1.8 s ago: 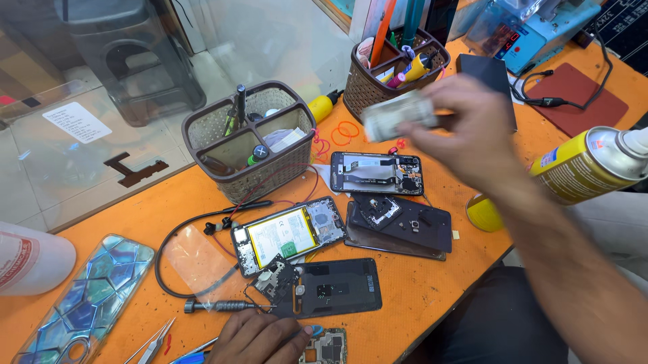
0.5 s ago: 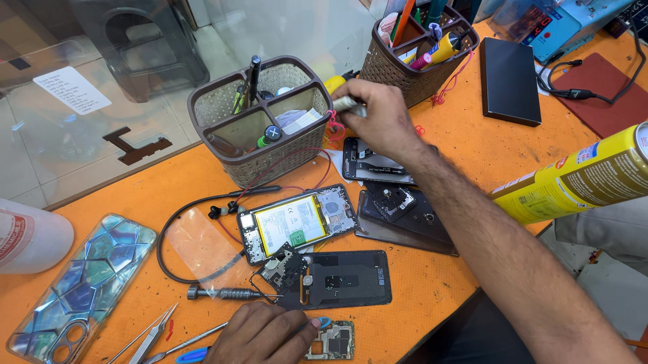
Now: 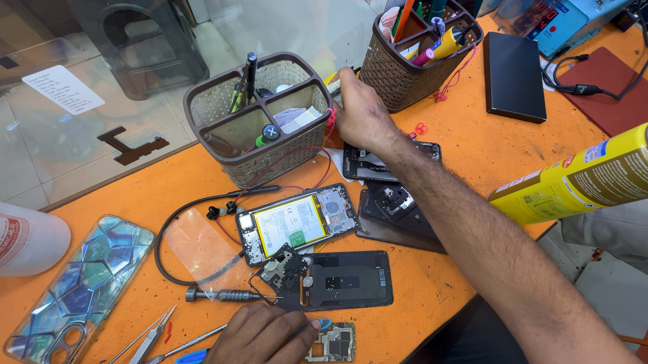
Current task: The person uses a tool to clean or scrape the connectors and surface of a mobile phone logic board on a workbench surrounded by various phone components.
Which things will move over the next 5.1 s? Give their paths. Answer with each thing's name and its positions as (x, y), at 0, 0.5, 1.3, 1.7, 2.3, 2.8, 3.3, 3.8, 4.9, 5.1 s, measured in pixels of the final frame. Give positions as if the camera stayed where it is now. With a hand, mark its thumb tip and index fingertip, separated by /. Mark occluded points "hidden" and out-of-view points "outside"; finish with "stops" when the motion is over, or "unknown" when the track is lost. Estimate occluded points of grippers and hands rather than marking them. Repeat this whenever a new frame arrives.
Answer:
folded banknote: (334, 89) (348, 97) (345, 135) stops
blue toothbrush: (253, 341) (253, 342) (255, 343) (258, 341) (247, 354) (244, 358) outside outside outside outside
left hand: (308, 348)/(310, 332) (307, 350)/(312, 329) (307, 357)/(312, 335) (303, 361)/(308, 339) outside/(303, 349) outside/(305, 360) outside outside outside outside
right hand: (328, 104)/(336, 84) (353, 104)/(355, 92) (379, 356)/(359, 350) outside/(361, 342) outside/(342, 337) outside/(343, 337) outside/(348, 351) outside/(356, 351) outside/(354, 337) outside/(354, 338)

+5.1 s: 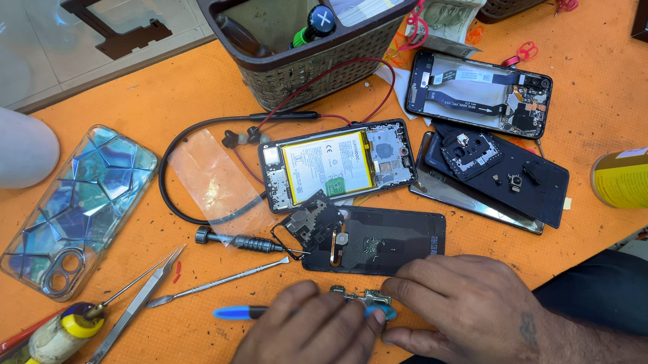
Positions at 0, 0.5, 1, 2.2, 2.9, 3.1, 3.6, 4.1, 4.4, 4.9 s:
blue toothbrush: (304, 313) (307, 312) (307, 303) (304, 284) (306, 293) (314, 305) (307, 312) (294, 326) (286, 327) (291, 334)
left hand: (368, 331)/(366, 324) (373, 328)/(371, 321) (340, 322)/(355, 303) (344, 315)/(360, 300) (345, 311)/(359, 302) (344, 313)/(360, 302) (341, 320)/(342, 315) (333, 329)/(327, 327) (338, 330)/(323, 327) (344, 331)/(324, 330)
right hand: (396, 342)/(395, 294) (400, 336)/(396, 296) (405, 328)/(408, 307) (395, 336)/(397, 289) (398, 335)/(400, 291) (400, 336)/(400, 291) (412, 321)/(399, 290) (399, 340)/(400, 292) stops

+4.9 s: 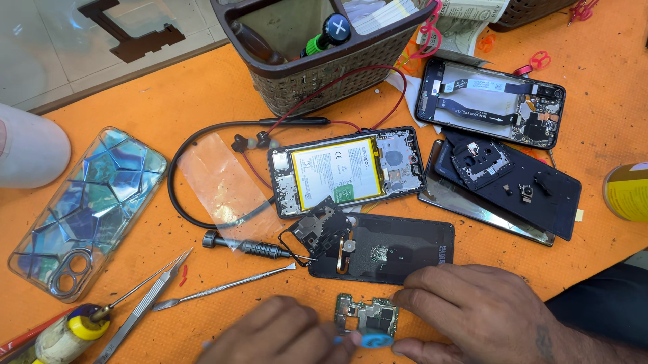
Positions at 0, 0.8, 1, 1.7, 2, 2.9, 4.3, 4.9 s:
blue toothbrush: (297, 344) (298, 350) (306, 355) (261, 334) (272, 339) (282, 324) (288, 315) (285, 311)
left hand: (350, 342)/(330, 340) (340, 344)/(318, 345) (347, 342)/(327, 345) (318, 341)/(314, 333) (304, 349)/(307, 337) (315, 343)/(324, 325) (323, 342)/(323, 326) (328, 328)/(338, 312)

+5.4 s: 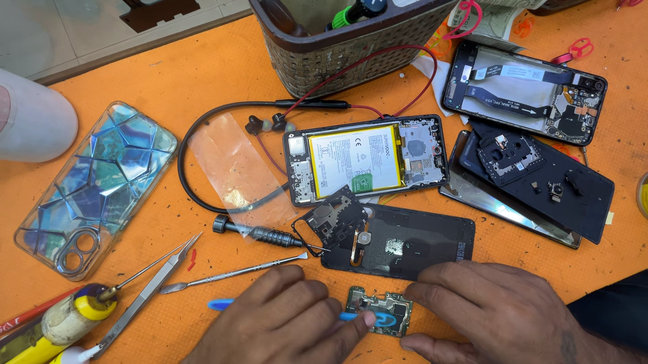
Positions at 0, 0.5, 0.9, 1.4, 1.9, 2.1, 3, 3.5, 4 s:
blue toothbrush: (302, 312) (304, 329) (302, 307) (314, 308) (322, 305) (320, 302) (310, 317) (303, 319) (305, 319)
left hand: (333, 332)/(348, 316) (352, 344)/(360, 335) (355, 331)/(366, 322) (361, 328)/(371, 325) (387, 322)/(389, 316) (375, 326)/(376, 319) (371, 329)/(379, 324) (358, 335)/(367, 331) (370, 332)/(375, 326)

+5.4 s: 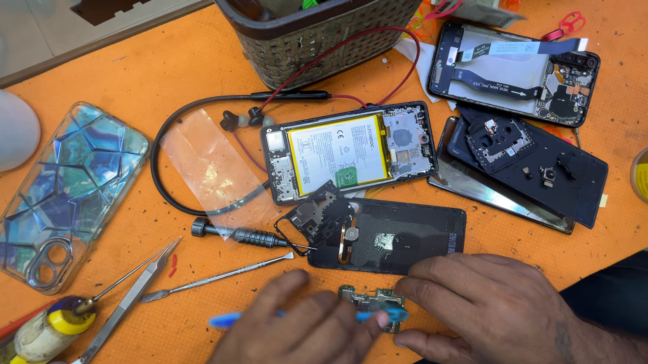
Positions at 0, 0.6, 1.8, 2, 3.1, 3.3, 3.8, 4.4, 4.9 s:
blue toothbrush: (308, 317) (288, 309) (265, 302) (257, 300) (257, 302) (261, 301) (268, 306) (276, 303) (291, 298)
left hand: (360, 325)/(368, 317) (337, 319)/(353, 303) (314, 317)/(330, 298) (313, 314)/(326, 297) (301, 319)/(311, 290) (294, 318)/(308, 280) (308, 322)/(323, 297) (336, 336)/(344, 326) (358, 335)/(371, 319)
right hand: (407, 345)/(408, 291) (407, 348)/(407, 292) (407, 346)/(407, 292) (406, 346)/(408, 292) (404, 347)/(402, 289) (402, 347)/(402, 295) (418, 337)/(415, 315) (413, 345)/(403, 293) (414, 341)/(402, 290)

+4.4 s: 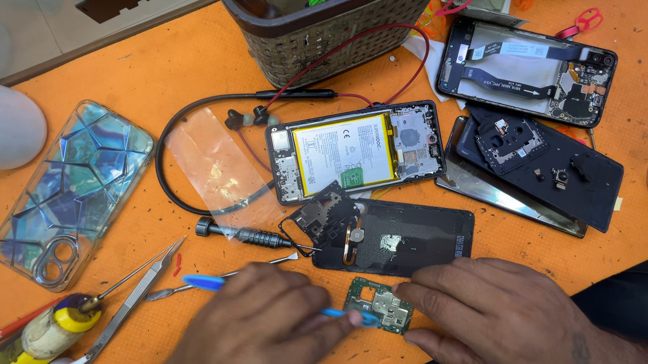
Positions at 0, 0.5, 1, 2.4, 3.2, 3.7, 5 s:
blue toothbrush: (281, 300) (296, 296) (302, 297) (324, 291) (315, 317) (283, 302) (272, 280)
left hand: (341, 334)/(349, 324) (363, 334)/(375, 318) (362, 334)/(381, 315) (374, 330)/(379, 320) (365, 333)/(378, 327) (323, 320)/(329, 312) (329, 307)/(338, 294)
right hand: (418, 345)/(407, 293) (419, 341)/(407, 290) (420, 341)/(419, 293) (422, 343)/(409, 289) (423, 349)/(406, 289) (410, 345)/(408, 290) (410, 348)/(414, 310)

